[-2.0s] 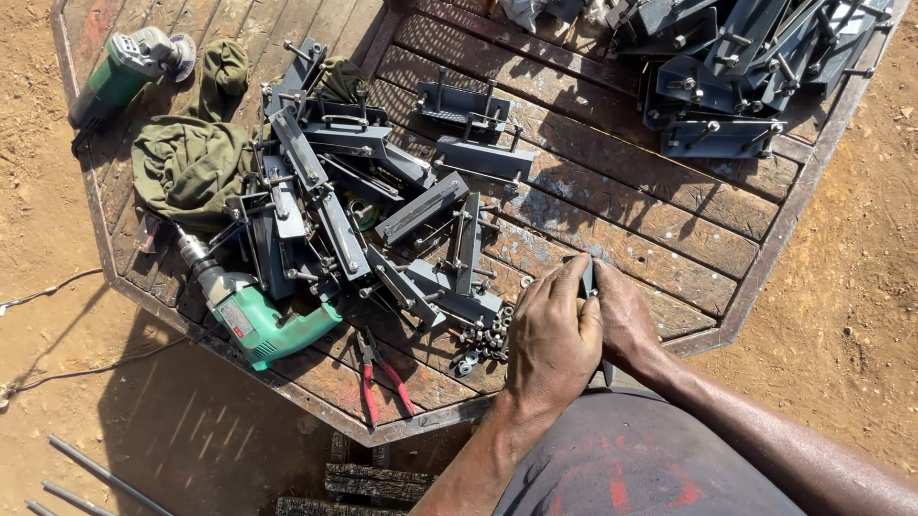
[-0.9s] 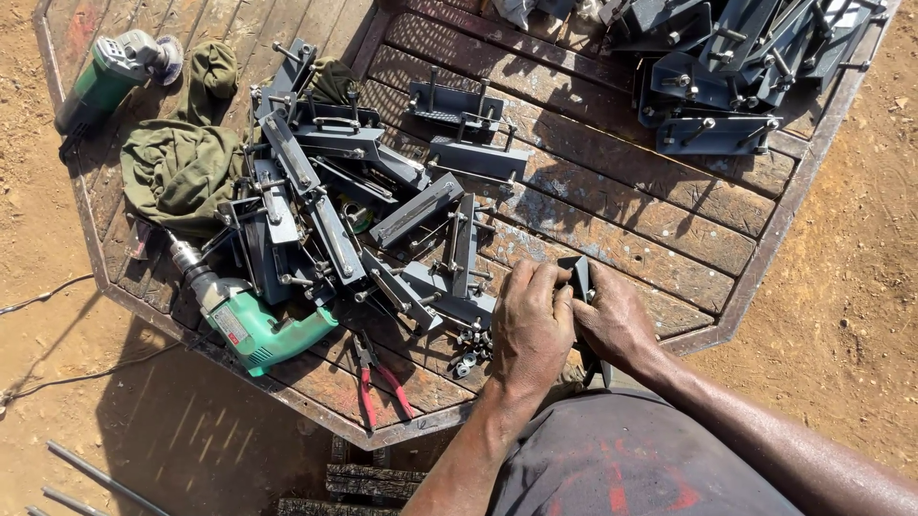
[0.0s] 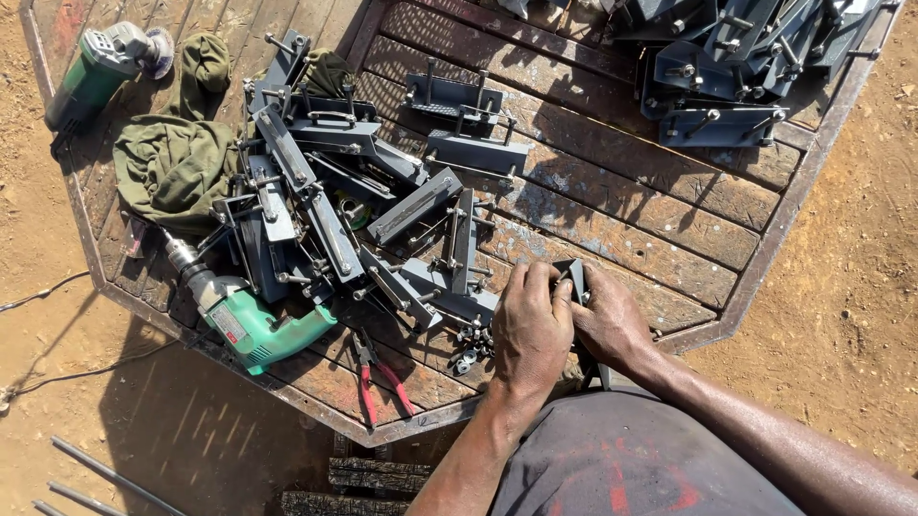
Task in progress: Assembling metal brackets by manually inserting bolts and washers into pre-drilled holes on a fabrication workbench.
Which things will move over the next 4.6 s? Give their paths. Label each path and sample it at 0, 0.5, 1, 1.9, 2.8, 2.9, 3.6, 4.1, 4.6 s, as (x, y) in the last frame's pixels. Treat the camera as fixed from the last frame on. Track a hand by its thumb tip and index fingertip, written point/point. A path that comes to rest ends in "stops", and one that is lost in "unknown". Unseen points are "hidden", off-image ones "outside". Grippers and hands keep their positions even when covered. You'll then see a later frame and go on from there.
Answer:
dark grey angle bracket with bolts: (582, 315) (583, 312) (581, 312) (582, 313) (590, 302) (599, 295) (627, 276) (627, 277) (613, 275)
left hand: (566, 285)/(558, 281) (559, 294)/(569, 286) (560, 294)/(571, 277) (559, 287)/(559, 276) (525, 260)/(534, 248) (522, 273)/(527, 261) (540, 303)/(545, 292) (552, 307)/(552, 297) (582, 329)/(579, 315)
right hand: (557, 300)/(571, 287) (563, 306)/(573, 293) (556, 300)/(572, 289) (555, 297)/(570, 289) (566, 284)/(577, 277) (569, 276)/(580, 271) (601, 247)/(611, 246) (606, 247)/(615, 246) (590, 248)/(600, 243)

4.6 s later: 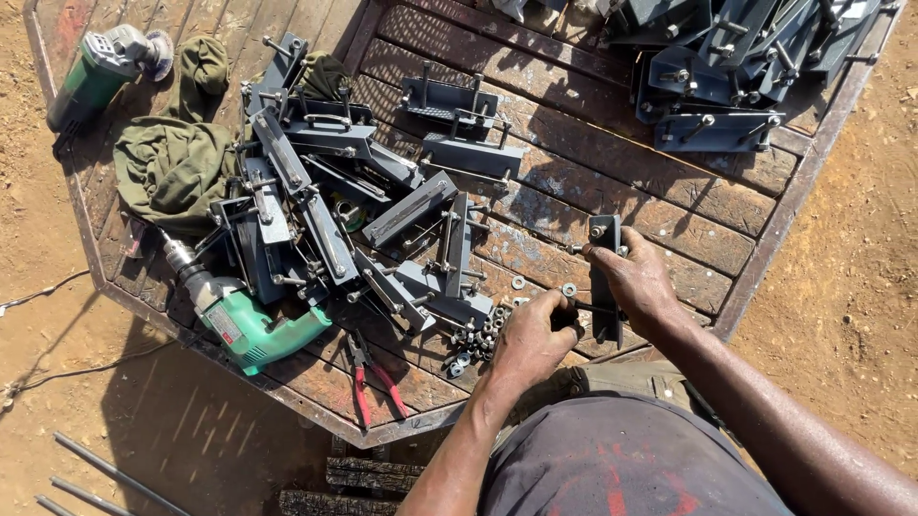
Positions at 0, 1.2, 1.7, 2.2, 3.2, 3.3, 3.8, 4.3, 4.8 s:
dark grey angle bracket with bolts: (605, 280) (585, 301) (589, 300) (595, 294) (599, 284) stops
left hand: (573, 333)/(570, 320) (551, 330)/(546, 323) (575, 348)/(571, 340) (570, 349)/(564, 341) (560, 344)/(567, 334) (560, 348)/(569, 335) (559, 344)/(568, 332) (559, 345)/(572, 334) (559, 346)/(577, 340)
right hand: (582, 252)/(593, 248) (571, 263)/(576, 263) (575, 263)/(579, 265) (584, 255)/(585, 258) (599, 246)/(603, 245) (600, 247)/(605, 244) (594, 243)/(609, 244) (595, 245)/(612, 244) (600, 248)/(614, 245)

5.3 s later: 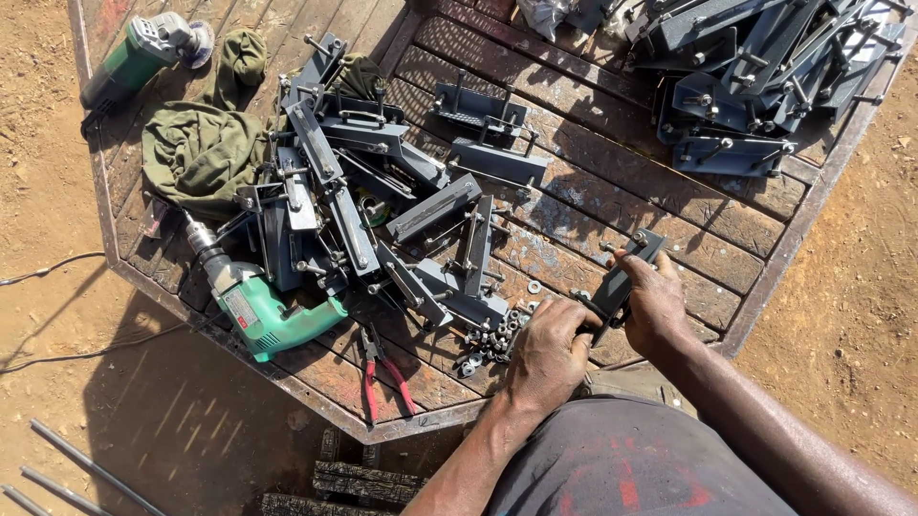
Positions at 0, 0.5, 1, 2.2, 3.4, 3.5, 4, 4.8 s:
dark grey angle bracket with bolts: (621, 284) (620, 282) (622, 282) (620, 281) (619, 287) (618, 287) (618, 292) (611, 316)
left hand: (586, 335)/(599, 326) (578, 338)/(590, 325) (589, 325)/(590, 319) (582, 335)/(591, 344) (595, 348)/(591, 324) (592, 344)/(591, 323) (586, 341)/(598, 337) (599, 353)/(605, 327)
right hand: (615, 250)/(628, 249) (617, 248)/(628, 247) (618, 247)/(629, 248) (613, 251)/(624, 251) (612, 256)/(624, 255) (612, 257)/(623, 256) (614, 256)/(624, 258) (601, 272)/(602, 282)

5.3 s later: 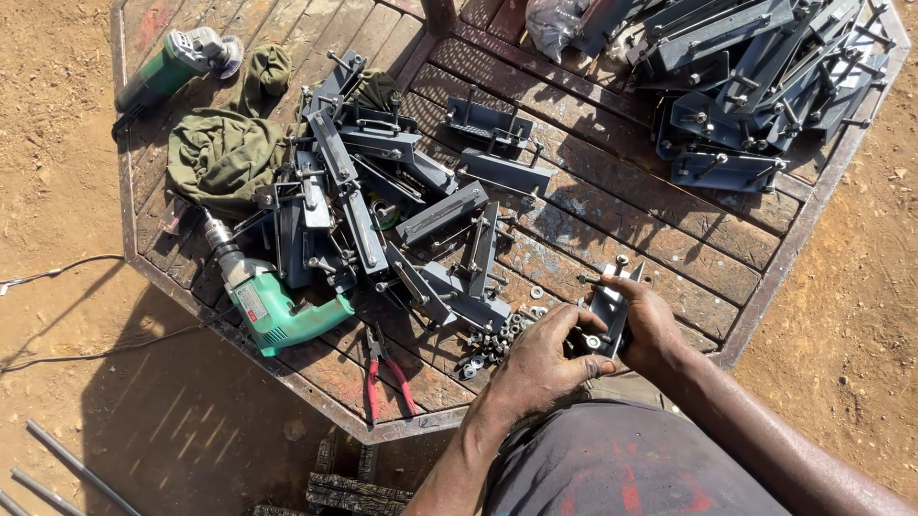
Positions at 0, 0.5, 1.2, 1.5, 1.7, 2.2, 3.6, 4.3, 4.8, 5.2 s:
left hand: (609, 364)/(605, 328) (605, 354)/(595, 332) (609, 356)/(594, 329) (605, 348)/(614, 335) (609, 351)/(596, 329) (604, 350)/(605, 339) (608, 346)/(615, 323) (603, 342)/(615, 318) (608, 362)/(610, 313) (606, 360)/(606, 316)

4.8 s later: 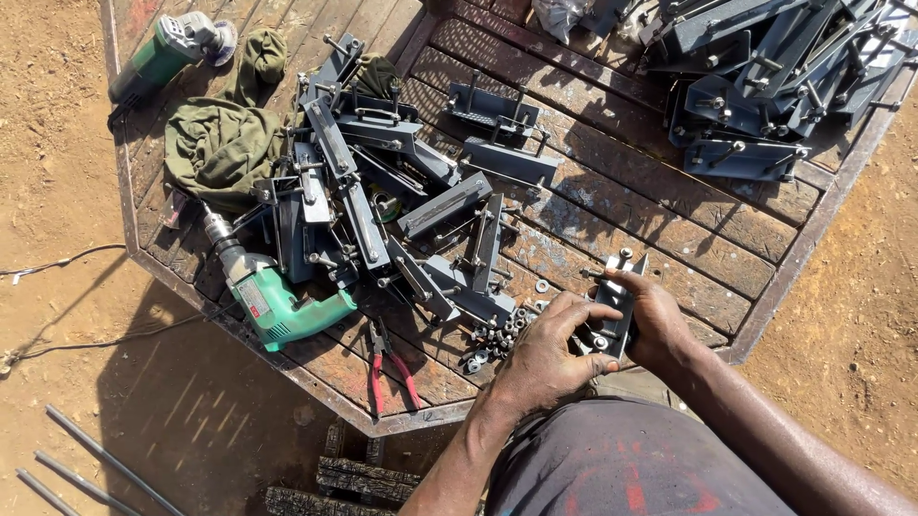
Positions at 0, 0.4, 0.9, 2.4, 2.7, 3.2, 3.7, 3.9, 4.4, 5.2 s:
dark grey angle bracket with bolts: (615, 305) (614, 308) (615, 310) (618, 217) (644, 90) (636, 85) stops
dark grey angle bracket with bolts: (493, 110) (493, 110) (493, 110) (493, 110) (493, 110) (493, 110) (473, 101) (444, 62) (569, 281) (603, 337)
left hand: (616, 364)/(619, 314) (613, 362)/(614, 316) (607, 346)/(613, 312) (500, 297)/(507, 291) (484, 306)/(489, 297) (483, 304)/(487, 299) (480, 292)/(485, 285) (476, 289)/(480, 284) (472, 263)/(495, 252) (540, 312)/(549, 319)
right hand: (603, 274)/(601, 281) (600, 273)/(600, 283) (605, 273)/(605, 283) (597, 209)/(607, 177) (610, 102)/(628, 49) (481, 124)/(487, 79) (481, 119)/(474, 78) (440, 83)/(448, 31) (586, 215)/(544, 243) (615, 271)/(582, 311)

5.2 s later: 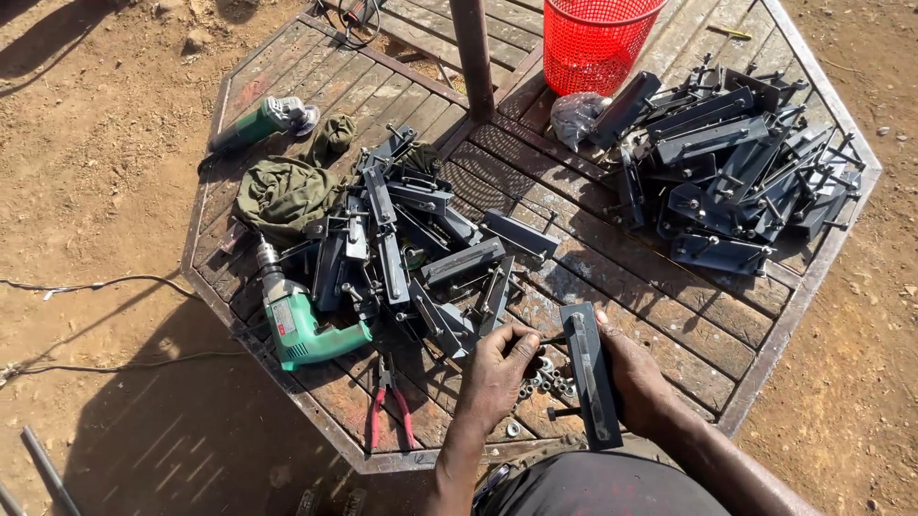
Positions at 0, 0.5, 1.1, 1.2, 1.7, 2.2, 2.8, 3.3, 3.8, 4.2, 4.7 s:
dark grey angle bracket with bolts: (590, 376) (586, 374) (585, 369) (586, 371) (598, 356) (601, 355) (600, 358) (603, 363) (586, 355) (583, 366) (585, 367)
left hand: (535, 336)/(542, 345) (537, 340)/(540, 326) (536, 327)/(534, 307) (536, 340)/(547, 334) (553, 393)/(559, 381) (558, 359)/(548, 355) (558, 374)/(559, 368) (561, 362)/(554, 347) (586, 392)/(590, 382) (547, 310)/(553, 314) (540, 303)/(549, 307)
right hand: (600, 309)/(571, 346) (586, 306)/(583, 349) (602, 301)/(578, 338) (600, 302)/(565, 340) (611, 291)/(586, 328) (630, 294)/(587, 318) (631, 298)/(606, 335) (627, 300)/(602, 339) (595, 306)/(556, 334) (584, 322)/(562, 333) (585, 315)/(559, 333)

